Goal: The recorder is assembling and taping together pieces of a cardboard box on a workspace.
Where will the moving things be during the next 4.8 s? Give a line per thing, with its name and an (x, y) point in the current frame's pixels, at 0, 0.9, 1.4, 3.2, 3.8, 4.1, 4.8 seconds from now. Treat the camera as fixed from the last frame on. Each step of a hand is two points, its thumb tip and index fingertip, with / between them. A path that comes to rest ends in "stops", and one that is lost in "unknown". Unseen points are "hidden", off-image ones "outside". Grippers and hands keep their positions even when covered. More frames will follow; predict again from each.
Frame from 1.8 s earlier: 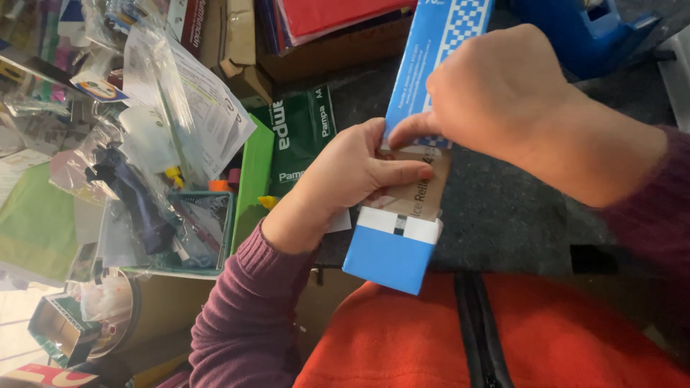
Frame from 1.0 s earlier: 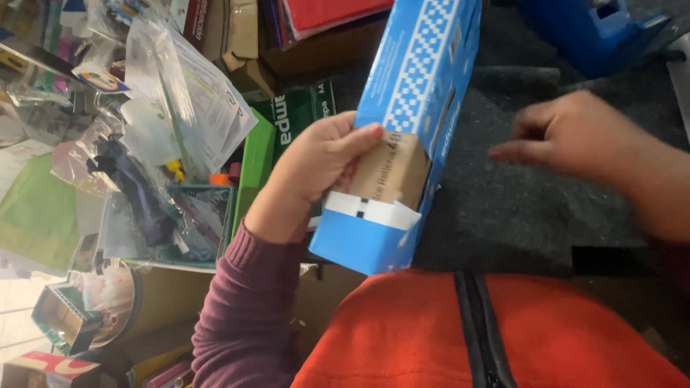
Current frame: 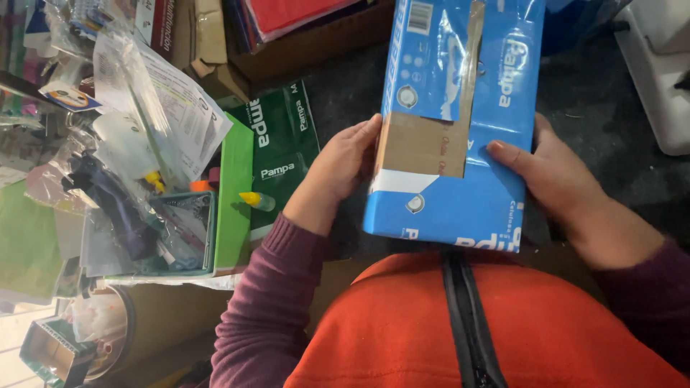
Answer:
cardboard box wrapped in blue paper: (458, 102) (446, 118) (440, 104) stops
strip of clear tape: hidden hidden hidden hidden (601, 1) (591, 20) (594, 40)
left hand: (373, 116)/(398, 125) (391, 150)/(399, 125) (442, 165)/(396, 101) (447, 176)/(409, 106) (449, 174)/(412, 105) (448, 174)/(410, 107) (443, 171)/(414, 107)
right hand: (491, 146)/(504, 110) (481, 134)/(491, 125) (455, 135)/(477, 72) outside (611, 13)/(612, 5) (598, 20)/(597, 16) (616, 38)/(617, 44)

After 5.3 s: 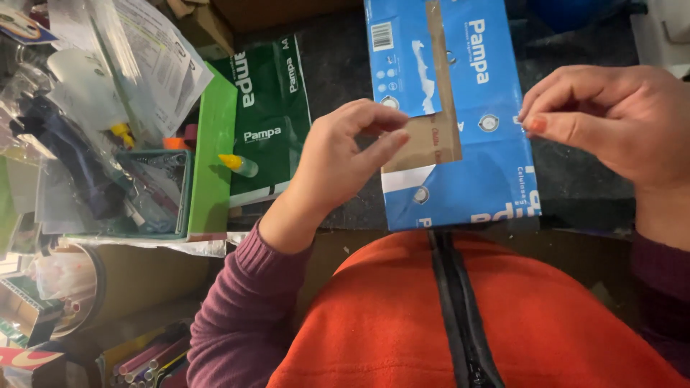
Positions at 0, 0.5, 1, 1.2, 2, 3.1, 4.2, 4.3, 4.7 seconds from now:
strip of clear tape: (509, 122) (455, 156) (414, 166) (414, 168) (402, 160) (412, 163) (421, 168) stops
left hand: (398, 133)/(397, 114) (432, 152)/(424, 155) (384, 166)/(382, 172) (384, 171)/(382, 177) (372, 161)/(363, 164) (386, 169)/(380, 175) (425, 244)/(452, 229) (426, 246)/(451, 227) (423, 244)/(452, 221)
right hand: (539, 116)/(534, 122) (489, 164)/(478, 156) (443, 161)/(452, 153) (440, 161)/(454, 157) (435, 155)/(440, 147) (433, 153)/(435, 144) (447, 159)/(451, 146) (448, 159)/(452, 146) (448, 161)/(456, 142)

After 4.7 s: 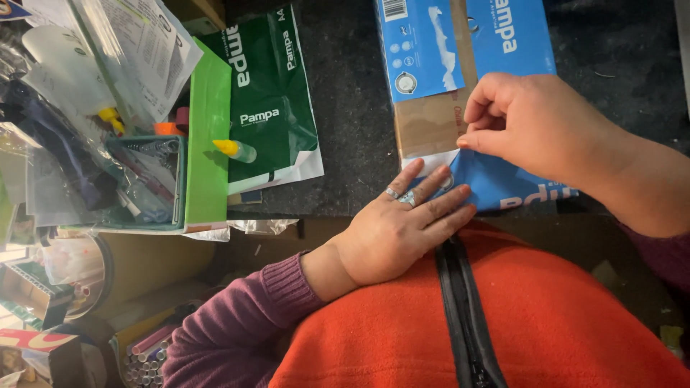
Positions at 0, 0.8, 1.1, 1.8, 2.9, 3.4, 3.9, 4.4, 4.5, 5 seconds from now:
cardboard box wrapped in blue paper: (471, 67) (471, 67) (471, 67) (471, 67) (476, 67) (466, 67) (451, 70) (442, 74) (441, 77) (463, 113)
left hand: (438, 233)/(470, 208) (441, 237)/(471, 206) (438, 241)/(471, 211) (447, 222)/(451, 151) (462, 231)/(491, 164) (483, 223)/(510, 153) (441, 208)/(362, 122) (400, 221)/(352, 128) (390, 221)/(344, 129) (306, 141)/(321, 71)
right hand: (465, 142)/(474, 121) (458, 143)/(474, 125) (472, 138)/(480, 117) (461, 200)/(465, 148) (503, 181)/(571, 90) (534, 164)/(562, 101) (519, 172)/(540, 100) (517, 211)/(526, 114) (506, 220)/(514, 121) (478, 286)/(457, 210)

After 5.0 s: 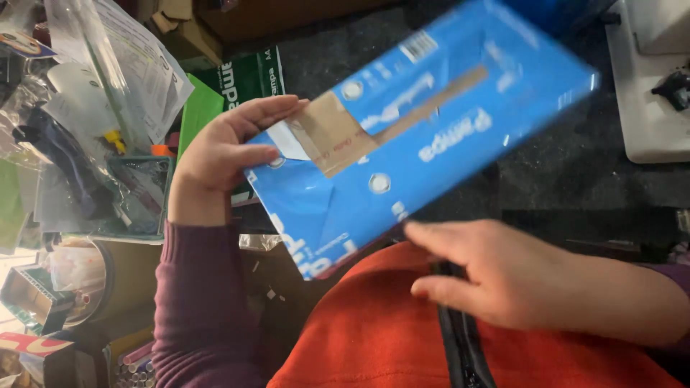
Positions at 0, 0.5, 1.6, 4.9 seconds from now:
cardboard box wrapped in blue paper: (420, 135) (410, 119) stops
left hand: (279, 159)/(294, 100) (305, 182)/(259, 131) (338, 230)/(291, 155) (345, 230)/(311, 167)
right hand: (427, 288)/(412, 220) (462, 166)/(454, 122) (386, 213)/(361, 129) unknown

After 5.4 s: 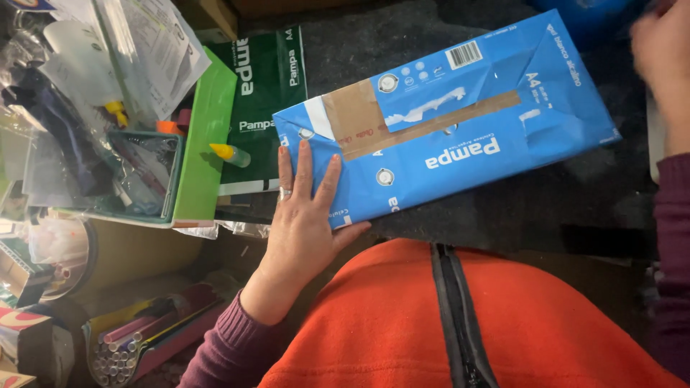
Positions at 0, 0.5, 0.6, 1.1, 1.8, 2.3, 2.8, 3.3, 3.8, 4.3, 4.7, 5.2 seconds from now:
strip of clear tape: hidden (554, 77) (501, 99) (444, 114) (401, 125) (383, 129) (383, 130) (388, 131) (388, 124) (381, 133) (381, 133) hidden
right hand: (658, 24)/(655, 19) (545, 62)/(544, 63) (517, 70)/(517, 69) (453, 93)/(451, 93) (396, 106)/(395, 103) (380, 115)/(383, 110) (381, 118)/(385, 113) (380, 113)/(390, 113) (395, 92)/(408, 99) (403, 129)/(373, 109) (433, 153)/(404, 150) (383, 251)/(373, 159)

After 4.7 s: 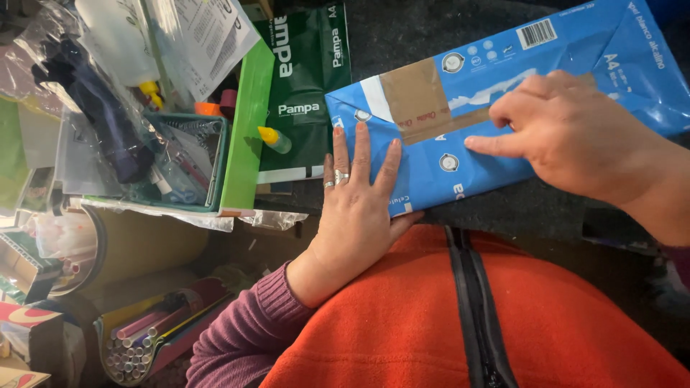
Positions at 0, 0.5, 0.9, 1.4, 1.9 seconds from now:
left hand: (416, 217)/(396, 143) (413, 215)/(394, 142) (416, 213)/(395, 142) (416, 215)/(393, 141) (420, 222)/(357, 131)
right hand: (506, 135)/(473, 131) (455, 235)/(446, 139) (438, 223)/(437, 124) (482, 192)/(521, 95) (670, 131)/(671, 119)

